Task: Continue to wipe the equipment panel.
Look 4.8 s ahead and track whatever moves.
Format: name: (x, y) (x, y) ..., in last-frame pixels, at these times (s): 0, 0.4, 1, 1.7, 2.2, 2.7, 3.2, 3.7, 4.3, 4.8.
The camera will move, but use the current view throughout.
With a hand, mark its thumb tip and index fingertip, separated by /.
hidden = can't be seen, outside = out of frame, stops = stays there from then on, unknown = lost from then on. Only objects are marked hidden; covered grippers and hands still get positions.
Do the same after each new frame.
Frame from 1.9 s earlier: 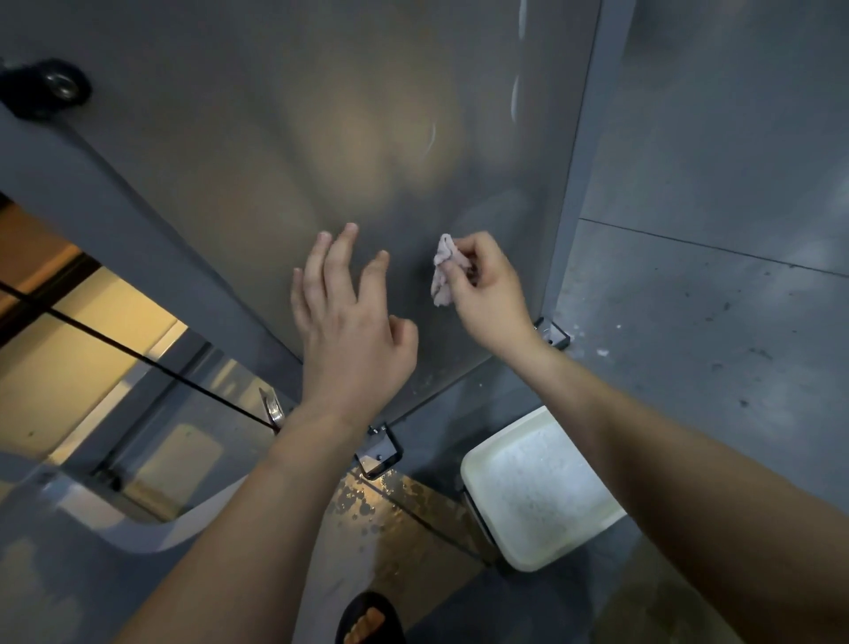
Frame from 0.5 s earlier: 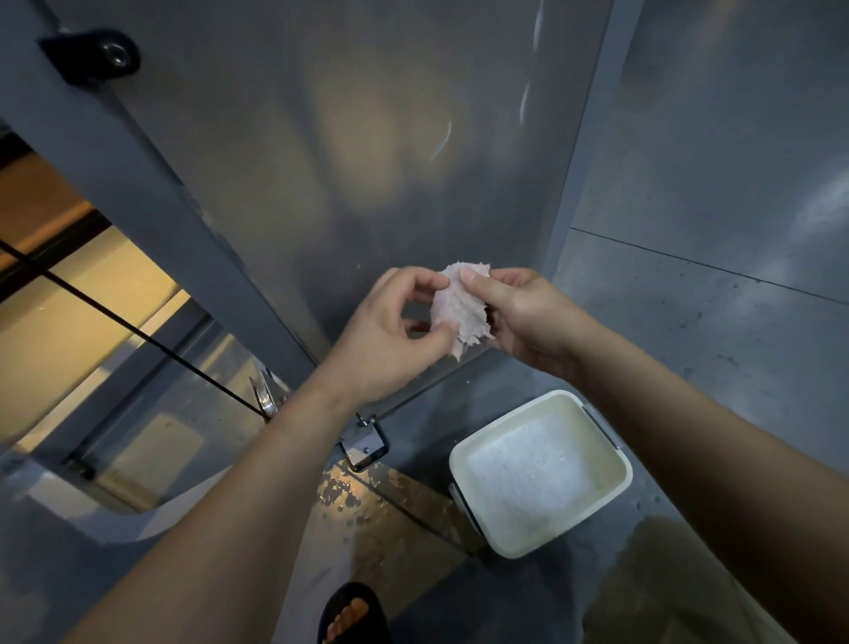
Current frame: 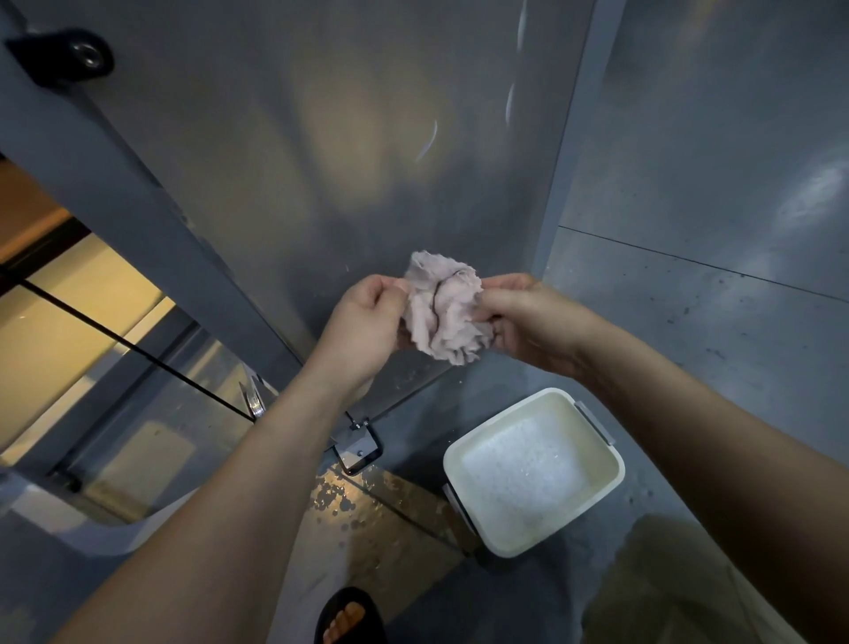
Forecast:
small pale pink cloth: (444, 308) (451, 343) (443, 347) (474, 346) (461, 332) (475, 205) (444, 136) (394, 208) (421, 181) (411, 175)
left hand: (401, 286)/(415, 297) (403, 273)/(417, 299) (410, 300)/(428, 318) (451, 329)/(451, 332) (436, 310)/(434, 317) (394, 267)/(410, 250) (374, 267)/(366, 192) (361, 280)/(334, 183) (355, 283)/(332, 187) (352, 285)/(329, 188)
right hand: (472, 321)/(459, 328) (475, 323)/(447, 325) (447, 356)/(441, 345) (476, 311)/(459, 321) (469, 305)/(453, 304) (489, 187)/(479, 197) (454, 137)/(447, 119) (401, 212)/(393, 196) (434, 183)/(419, 172) (430, 173)/(412, 168)

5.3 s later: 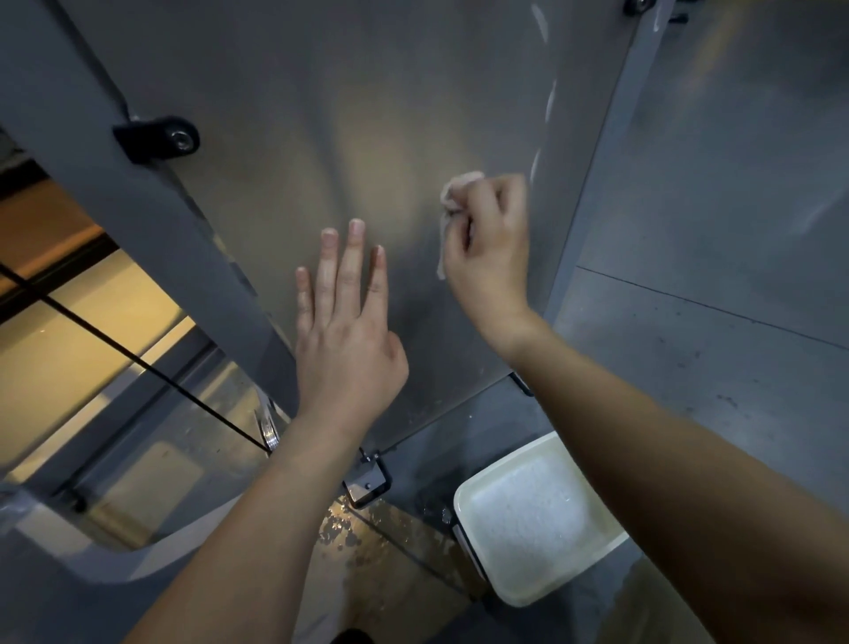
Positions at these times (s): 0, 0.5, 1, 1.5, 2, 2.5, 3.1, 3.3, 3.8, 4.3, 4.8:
small pale pink cloth: (454, 212) (424, 255) (484, 230) (533, 182) (497, 216) (543, 167) (532, 158) (489, 183) (560, 148) (532, 155) (555, 129)
left hand: (371, 334)/(367, 246) (369, 340)/(364, 252) (411, 317)/(427, 246) (396, 302)/(430, 220) (433, 284)/(448, 216) (416, 202)/(460, 140) (415, 212)/(457, 144) stops
right hand: (469, 216)/(450, 202) (420, 275)/(426, 234) (492, 238)/(499, 207) (548, 180)/(547, 171) (513, 212)/(510, 211) (562, 168)/(558, 169) (553, 147)/(557, 156) (502, 183)/(508, 169) (567, 157)/(569, 145) (528, 165)/(537, 148) (568, 139)/(555, 135)

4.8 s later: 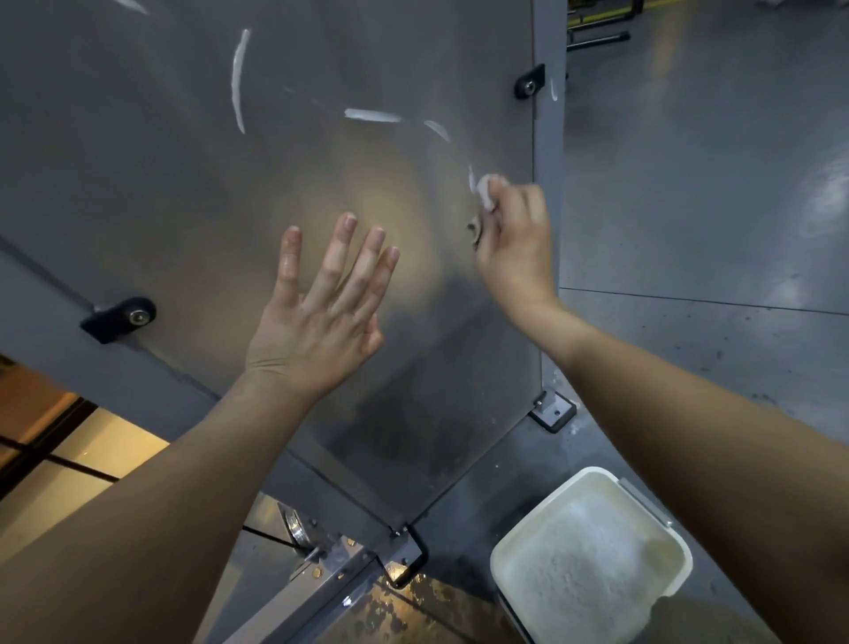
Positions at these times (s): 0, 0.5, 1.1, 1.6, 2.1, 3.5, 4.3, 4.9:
small pale pink cloth: (484, 203) (456, 223) (457, 227) (465, 172) (473, 177) (429, 184) (434, 98) (444, 30)
left hand: (370, 307)/(390, 242) (371, 308)/(391, 242) (368, 307)/(387, 241) (371, 311)/(391, 243) (372, 311)/(390, 242) (317, 303)/(320, 220) (318, 310)/(321, 221) (322, 312)/(326, 222)
right hand: (497, 210)/(486, 207) (471, 234)/(458, 223) (468, 236)/(454, 225) (482, 185)/(468, 169) (495, 194)/(477, 182) (451, 194)/(431, 193) (459, 124)/(437, 113) (472, 45)/(455, 39)

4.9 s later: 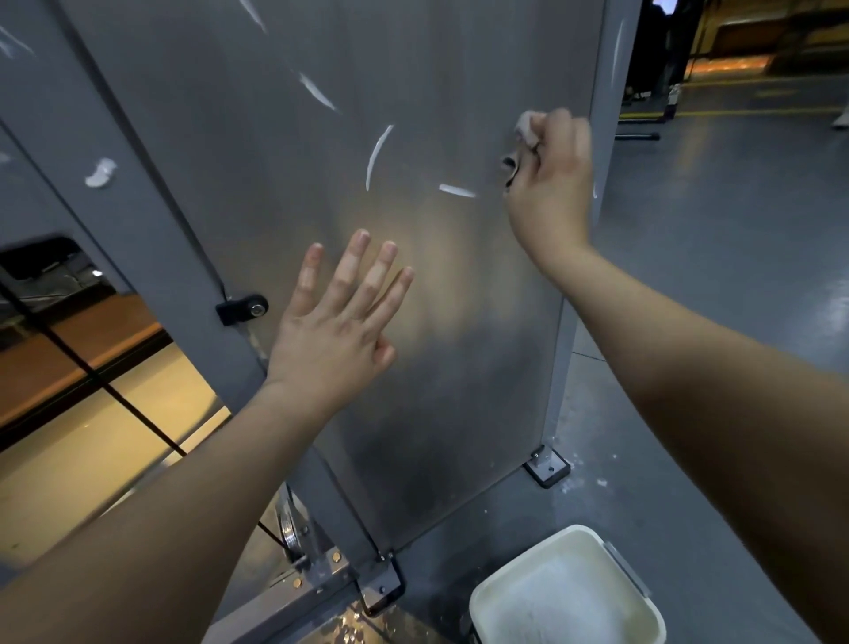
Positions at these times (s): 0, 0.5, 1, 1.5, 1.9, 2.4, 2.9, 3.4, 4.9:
small pale pink cloth: (523, 142) (477, 238) (542, 165) (474, 288) (472, 427) (485, 433) (465, 441) (437, 440) (500, 478)
left hand: (384, 332)/(406, 263) (381, 332)/(402, 261) (382, 333)/(403, 263) (385, 342)/(403, 265) (481, 442)/(456, 408) (428, 419)/(452, 425) (430, 417)/(439, 415) (414, 424)/(423, 419) (474, 467)/(481, 450)
right hand: (542, 156)/(530, 149) (491, 258)/(474, 250) (551, 185)/(543, 174) (487, 294)/(480, 294) (478, 421)/(477, 414) (496, 393)/(491, 415) (488, 436)/(483, 399) (460, 453)/(482, 447) (511, 480)/(521, 441)

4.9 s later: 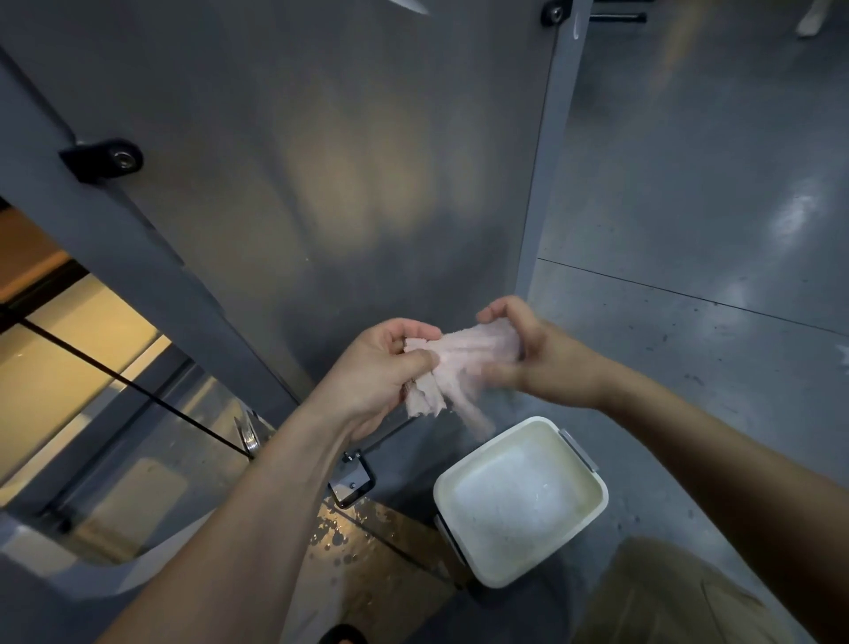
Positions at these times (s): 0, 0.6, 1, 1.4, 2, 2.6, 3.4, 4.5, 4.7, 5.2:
small pale pink cloth: (458, 369) (457, 356) (446, 359) (422, 337) (441, 245) (460, 30) (387, 45) outside (449, 34) (368, 48)
left hand: (430, 359)/(438, 342) (426, 345)/(418, 372) (430, 343)/(450, 345) (408, 314)/(422, 320) (411, 222)/(401, 221) (278, 185)/(283, 126) (264, 205)/(250, 73) (262, 202)/(251, 71) (264, 206)/(253, 77) (277, 220)/(255, 77)
right hand: (469, 370)/(481, 330) (487, 330)/(481, 336) (457, 329)/(455, 334) (415, 350)/(417, 330) (466, 218)/(438, 235) (456, 49)/(467, 7) (408, 46)/(399, 41) outside (459, 28)/(456, 34) (389, 44)/(387, 29)

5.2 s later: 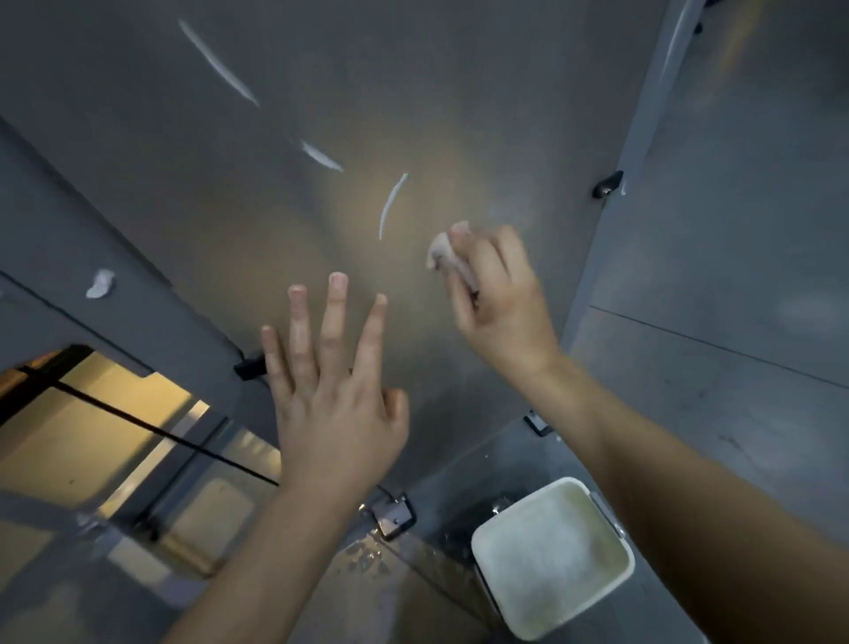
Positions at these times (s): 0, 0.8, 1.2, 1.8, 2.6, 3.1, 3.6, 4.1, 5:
small pale pink cloth: (448, 258) (635, 333) hidden (493, 241) (257, 249) (273, 342) (297, 307) (351, 291) (322, 226)
left hand: (374, 394)/(365, 297) (520, 374)/(555, 449) unknown
right hand: (466, 257)/(465, 242) (656, 438)/(624, 208) unknown

